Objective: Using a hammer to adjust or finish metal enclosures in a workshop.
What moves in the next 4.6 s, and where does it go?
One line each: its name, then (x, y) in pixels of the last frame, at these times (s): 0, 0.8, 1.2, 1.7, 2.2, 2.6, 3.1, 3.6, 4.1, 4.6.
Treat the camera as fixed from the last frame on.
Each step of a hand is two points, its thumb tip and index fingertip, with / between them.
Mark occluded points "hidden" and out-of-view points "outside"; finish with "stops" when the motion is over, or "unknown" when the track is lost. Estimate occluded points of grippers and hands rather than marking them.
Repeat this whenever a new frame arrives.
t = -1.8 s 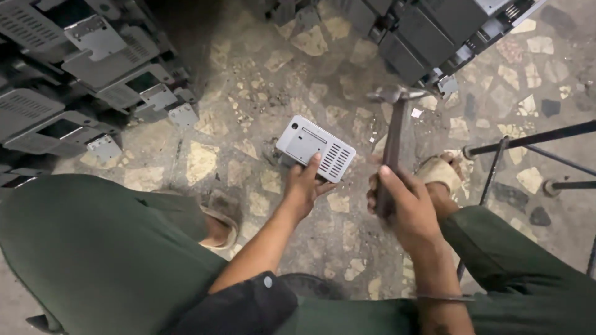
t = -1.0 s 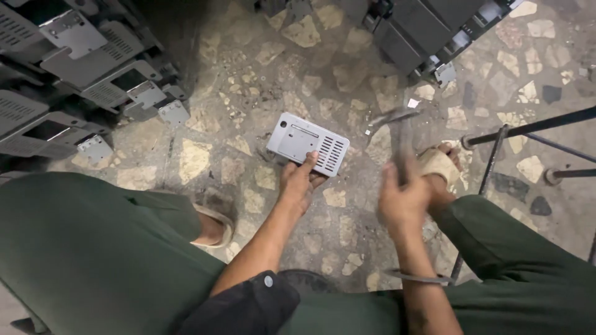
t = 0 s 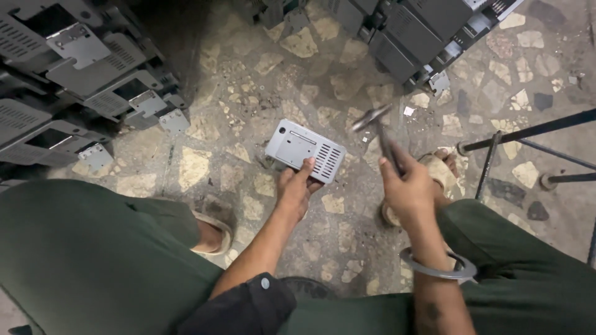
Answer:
hammer with dark handle: (386, 145) (384, 163) (381, 149) (367, 109) (340, 137) (369, 116) (347, 134) (334, 121) (345, 112) (342, 137)
gray vented metal enclosure: (305, 151) (304, 150) (303, 154) (298, 161) stops
left hand: (310, 160)/(312, 158) (307, 159)/(310, 157) (303, 158)/(308, 159) (288, 149)/(286, 157) (288, 149)/(287, 165) (287, 148)/(286, 156) stops
right hand: (380, 164)/(389, 146) (366, 181)/(383, 164) (370, 169)/(382, 152) (359, 131)/(367, 112) (350, 144)/(356, 125) (353, 137)/(360, 122) (342, 141)/(349, 125) (343, 121)/(351, 109) (340, 126)/(346, 112) (337, 147)/(349, 130)

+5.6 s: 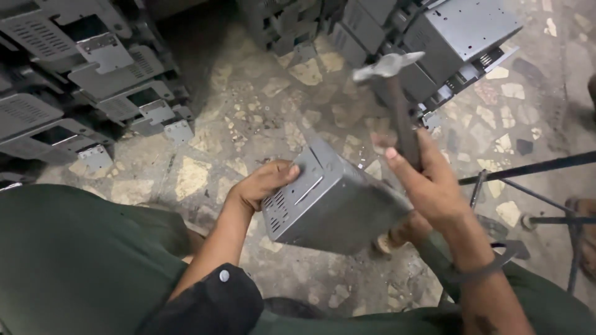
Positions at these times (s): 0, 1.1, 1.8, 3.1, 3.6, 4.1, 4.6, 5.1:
hammer with dark handle: (399, 112) (418, 168) (349, 176) (343, 183) (344, 174) (346, 159) (357, 180) (352, 188)
gray vented metal enclosure: (331, 200) (325, 140) (270, 177) (267, 178) (268, 176) stops
left hand: (296, 167)/(307, 182) (301, 127)/(318, 123) (261, 160)/(263, 166) (247, 165)/(265, 174) stops
right hand: (389, 153)/(389, 140) (395, 171)/(390, 171) (343, 193)/(342, 199) (337, 199)/(347, 183) (337, 189)/(346, 174) (338, 178)/(344, 161) (341, 197)/(350, 182) (335, 206)/(347, 193)

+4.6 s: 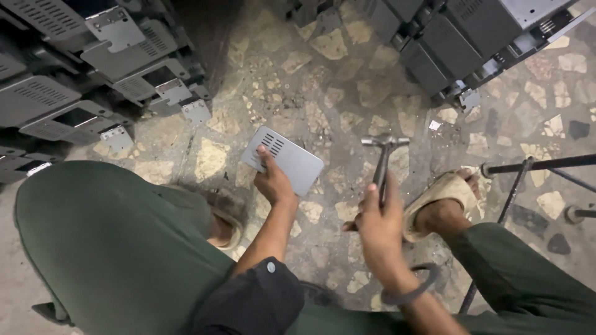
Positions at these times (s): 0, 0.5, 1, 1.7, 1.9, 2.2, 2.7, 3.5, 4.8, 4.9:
hammer with dark handle: (381, 169) (374, 177) (370, 172) (352, 171) (379, 144) (372, 139) (352, 145) (372, 134) (362, 119) (344, 143)
gray vented metal enclosure: (283, 161) (283, 158) (284, 157) (286, 155) (291, 156) (311, 179) stops
left hand: (262, 146)/(279, 156) (260, 147)/(280, 157) (261, 147)/(278, 153) (271, 139)/(275, 144) (283, 142)/(282, 140) (311, 157)/(300, 163) (307, 159)/(297, 164) stops
right hand: (363, 188)/(373, 171) (355, 198)/(368, 183) (354, 193)/(371, 174) (347, 188)/(352, 167) (370, 164)/(378, 144) (368, 159)/(375, 143) (363, 144)/(369, 124) (361, 152)/(371, 132) (357, 141)/(364, 119) (353, 152)/(356, 132)

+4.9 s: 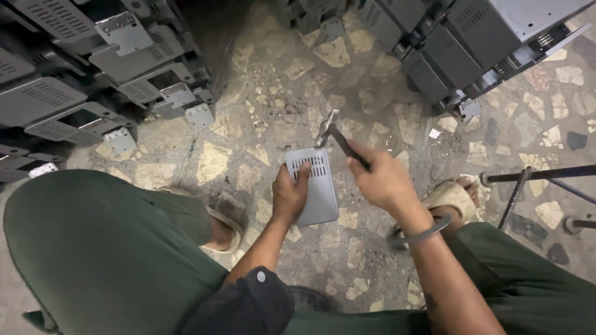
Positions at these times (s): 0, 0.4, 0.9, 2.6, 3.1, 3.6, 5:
hammer with dark handle: (346, 148) (376, 151) (374, 146) hidden hidden hidden outside
gray vented metal enclosure: (312, 186) (313, 184) (314, 182) (320, 109) (249, 3) outside outside
left hand: (308, 163)/(301, 167) (308, 162)/(302, 164) (310, 160)/(302, 163) (318, 132)/(317, 118) outside outside outside
right hand: (355, 156)/(358, 137) (365, 164)/(371, 147) (367, 162)/(378, 143) unknown

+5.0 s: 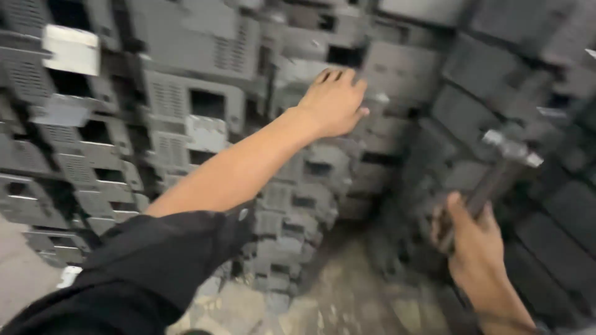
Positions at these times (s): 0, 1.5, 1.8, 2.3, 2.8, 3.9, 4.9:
hammer with dark handle: (489, 188) hidden outside outside outside outside outside
left hand: (363, 113)/(354, 92) outside outside outside outside outside outside

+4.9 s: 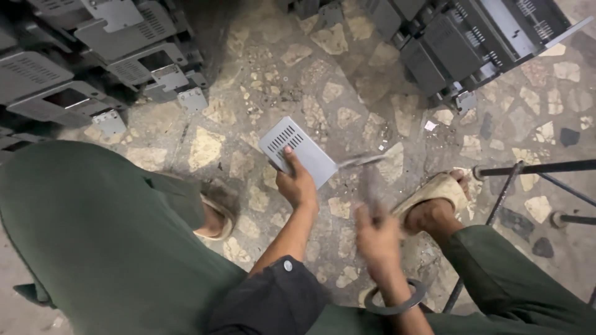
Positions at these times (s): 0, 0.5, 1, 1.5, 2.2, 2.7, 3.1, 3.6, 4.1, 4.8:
hammer with dark handle: (370, 188) (349, 198) (346, 198) (360, 180) (393, 134) (371, 131) (364, 132) (363, 127) (361, 121) (352, 133)
gray vented metal enclosure: (298, 154) (294, 154) (293, 150) (293, 149) (315, 158) stops
left hand: (287, 148)/(296, 156) (284, 149)/(292, 156) (281, 148)/(292, 158) (283, 147)/(292, 155) (312, 148)/(302, 151) stops
right hand: (364, 201)/(365, 202) (340, 214)/(343, 216) (333, 213)/(337, 216) (353, 198)/(354, 200) (388, 153)/(391, 146) (372, 143)/(373, 130) (365, 144)/(367, 132) (358, 142)/(370, 122) (354, 154)/(367, 120) (354, 159)/(361, 127)

